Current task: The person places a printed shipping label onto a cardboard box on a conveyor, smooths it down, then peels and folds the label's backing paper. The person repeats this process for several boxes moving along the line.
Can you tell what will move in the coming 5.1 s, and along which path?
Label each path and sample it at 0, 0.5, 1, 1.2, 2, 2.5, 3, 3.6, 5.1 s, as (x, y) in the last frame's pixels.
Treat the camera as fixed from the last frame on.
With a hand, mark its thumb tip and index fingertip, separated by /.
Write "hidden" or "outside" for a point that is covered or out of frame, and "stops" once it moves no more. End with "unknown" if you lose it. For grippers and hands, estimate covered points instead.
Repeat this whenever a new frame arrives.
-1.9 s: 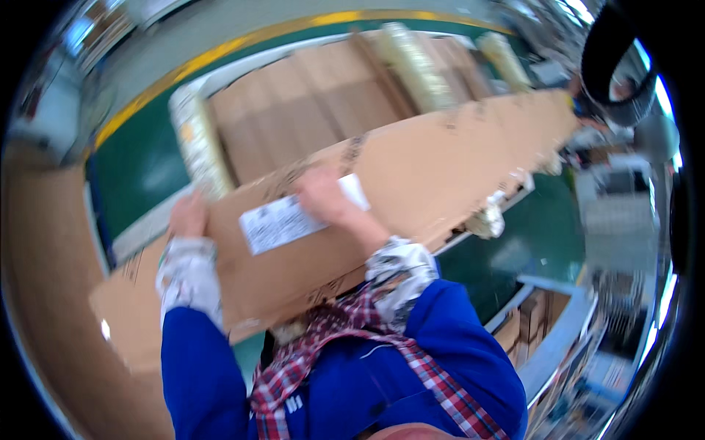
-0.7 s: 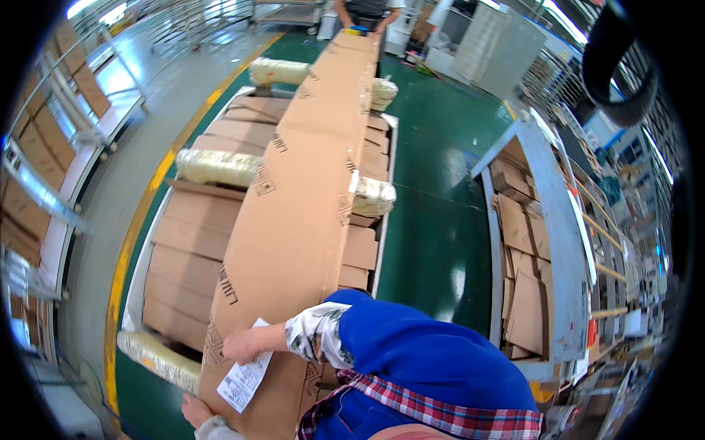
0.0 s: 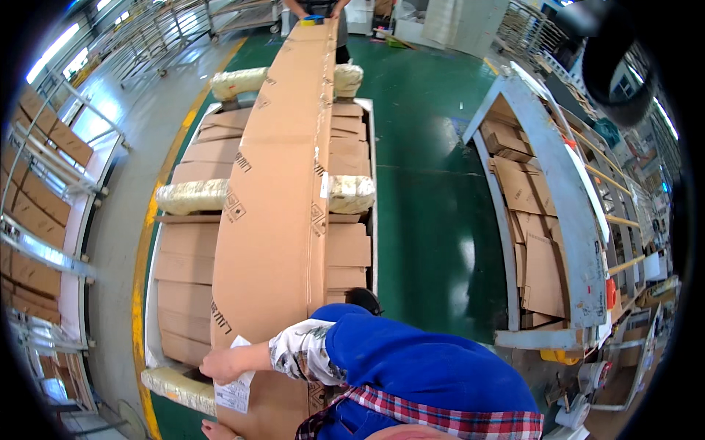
white printed shipping label: (232, 390) (201, 359) (201, 345) (211, 356) (225, 360) (224, 360) (223, 357) (214, 356) (221, 351)
white backing paper with handwriting: (242, 348) (238, 351) (233, 342) (229, 344) (236, 339) (235, 342) (240, 345) (228, 336) (228, 325)
left hand: (206, 420)/(204, 422) (186, 360)/(187, 359) (173, 354)/(171, 344) (193, 344)/(183, 335) (216, 341)/(220, 341) (212, 342)/(215, 340) (207, 342)/(211, 341) (204, 340)/(204, 338) (202, 335)/(208, 334)
right hand: (220, 378)/(215, 372) (198, 351)/(199, 345) (205, 330)/(206, 331) (209, 336)/(210, 336) (216, 333)/(219, 332) (213, 336)/(216, 336) (209, 336)/(210, 336) (209, 333)/(212, 330) (209, 318)/(213, 316)

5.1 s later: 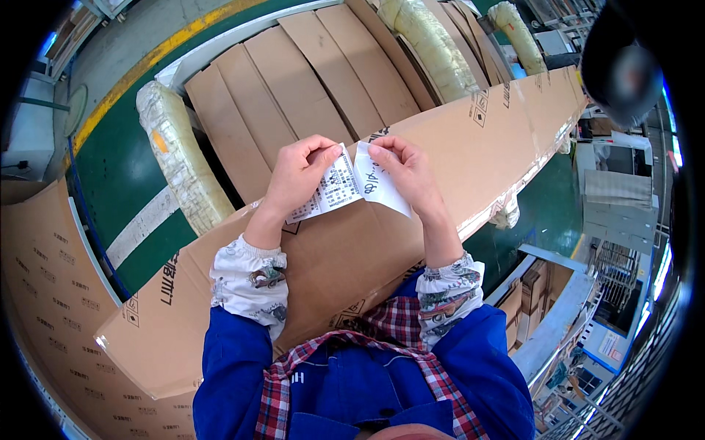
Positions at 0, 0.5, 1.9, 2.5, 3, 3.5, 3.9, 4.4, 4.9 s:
white printed shipping label: (329, 187) (328, 184) (324, 186) (355, 171) (355, 194) (351, 197) (363, 219) (377, 171) (387, 172)
white backing paper with handwriting: (379, 179) (381, 173) (339, 158) (368, 97) (360, 133) (346, 131) (326, 138) stops
left hand: (337, 150)/(338, 154) (335, 147)/(329, 148) (317, 143)/(320, 131) (343, 172)/(346, 147) (342, 159)/(344, 129) (333, 154)/(336, 138) (322, 147)/(326, 136) (323, 148)/(322, 141) (313, 141)/(313, 132)
right hand: (373, 149)/(370, 149) (389, 141)/(391, 138) (349, 185)/(375, 125) (398, 133)/(379, 137) (392, 135)/(375, 141) (351, 166)/(347, 156) (349, 181)/(348, 170) (373, 159)/(392, 130) (339, 180)/(380, 136)

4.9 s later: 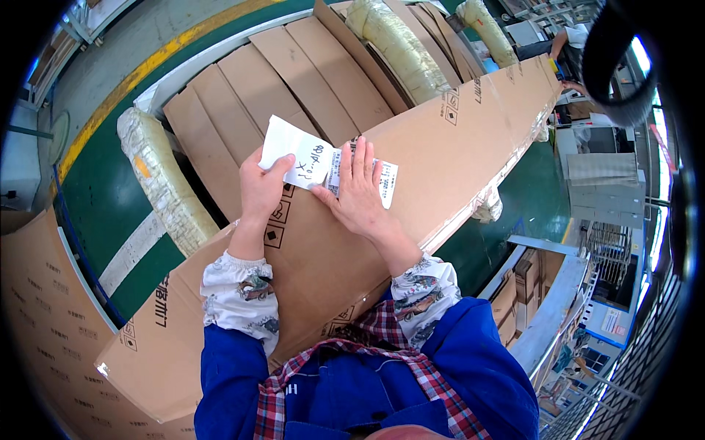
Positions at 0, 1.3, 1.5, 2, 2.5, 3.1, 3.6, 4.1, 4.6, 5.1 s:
white printed shipping label: (363, 179) (349, 205) stops
white backing paper with handwriting: (296, 154) (258, 130) (276, 133) (325, 148) (293, 159) (292, 163) (302, 170) (302, 182) (302, 189) (294, 180)
left hand: (289, 156)/(288, 148) (256, 140)/(254, 128) (273, 147)/(272, 131) (294, 162)/(301, 143) (297, 160)/(305, 154) (297, 156)/(307, 154) (306, 160)/(302, 137) (307, 171)/(302, 146) (300, 173)/(298, 175) (275, 156)/(270, 162)
right hand: (317, 191)/(353, 146) (299, 194)/(322, 169) (310, 171)/(317, 159) (355, 149)/(357, 152) (324, 181)/(322, 165) (320, 177)/(323, 165) (323, 172)/(322, 172) (319, 175)/(322, 172) (314, 182)/(316, 180) (316, 171)/(315, 170)

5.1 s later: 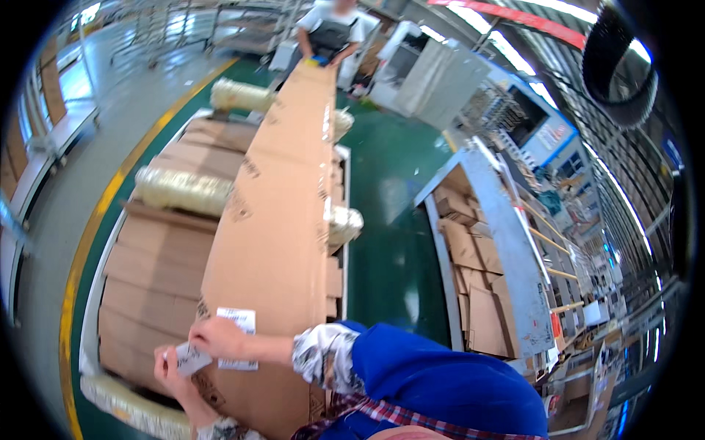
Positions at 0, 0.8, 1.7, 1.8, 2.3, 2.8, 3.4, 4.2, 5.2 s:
white backing paper with handwriting: (192, 356) (194, 353) (189, 341) (185, 346) (204, 336) (203, 354) (197, 347) (212, 349) (199, 329)
left hand: (170, 351)/(171, 357) (186, 352)/(185, 354) (178, 349)/(184, 352) (176, 352)/(181, 354) (178, 342)/(182, 342) (191, 344)/(191, 342) (180, 355)/(182, 350) (201, 344)/(198, 343) (199, 345)/(176, 326)
right hand: (195, 341)/(196, 340) (187, 344)/(188, 342) (190, 338)/(188, 334) (187, 337)/(182, 332) (196, 318)/(199, 323) (190, 339)/(191, 338) (188, 348)/(192, 340) (195, 330)/(201, 336) (192, 307)/(198, 317)

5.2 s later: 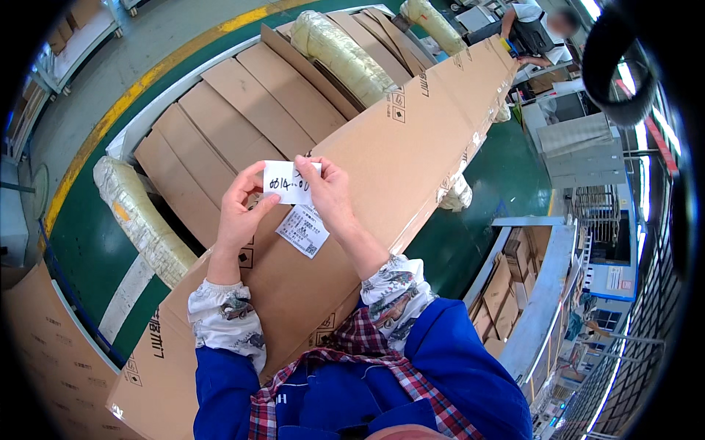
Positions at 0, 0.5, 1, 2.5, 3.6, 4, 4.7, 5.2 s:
white backing paper with handwriting: (290, 183) (273, 171) (272, 174) (268, 180) (268, 195) (270, 189) (276, 202) (279, 201)
left hand: (277, 197)/(267, 163) (266, 186)/(265, 171) (269, 194)/(272, 180) (261, 180)/(264, 173) (270, 196)/(265, 191) (276, 194)/(274, 188) (265, 185)/(273, 183) (272, 190)/(277, 182)
right hand: (302, 158)/(297, 170) (300, 165)/(305, 157) (279, 185)/(279, 171) (279, 188)/(281, 184) (278, 191)/(278, 182) (278, 190)/(279, 182) (281, 184)/(281, 181) (283, 184)/(285, 179)

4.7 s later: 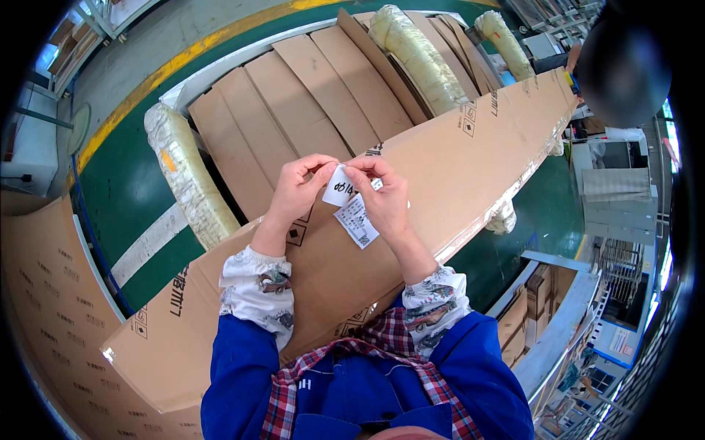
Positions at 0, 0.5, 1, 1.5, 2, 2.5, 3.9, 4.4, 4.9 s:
white backing paper with handwriting: (340, 186) (343, 185) (339, 177) (339, 178) (337, 178) (338, 181) (327, 172) (327, 166) (349, 168)
left hand: (332, 167)/(340, 166) (339, 173)/(344, 166) (332, 167)/(335, 160) (333, 167)/(336, 162) (332, 167)/(336, 163) (332, 167)/(335, 164) (319, 154)/(324, 152) (314, 155)/(322, 154) (335, 177)/(344, 179)
right hand: (349, 170)/(350, 166) (352, 170)/(354, 165) (351, 169)/(352, 164) (351, 169)/(351, 165) (351, 170)/(351, 166) (348, 172)/(350, 169) (332, 190)/(335, 192) (340, 183)/(344, 182) (365, 164)/(362, 154)

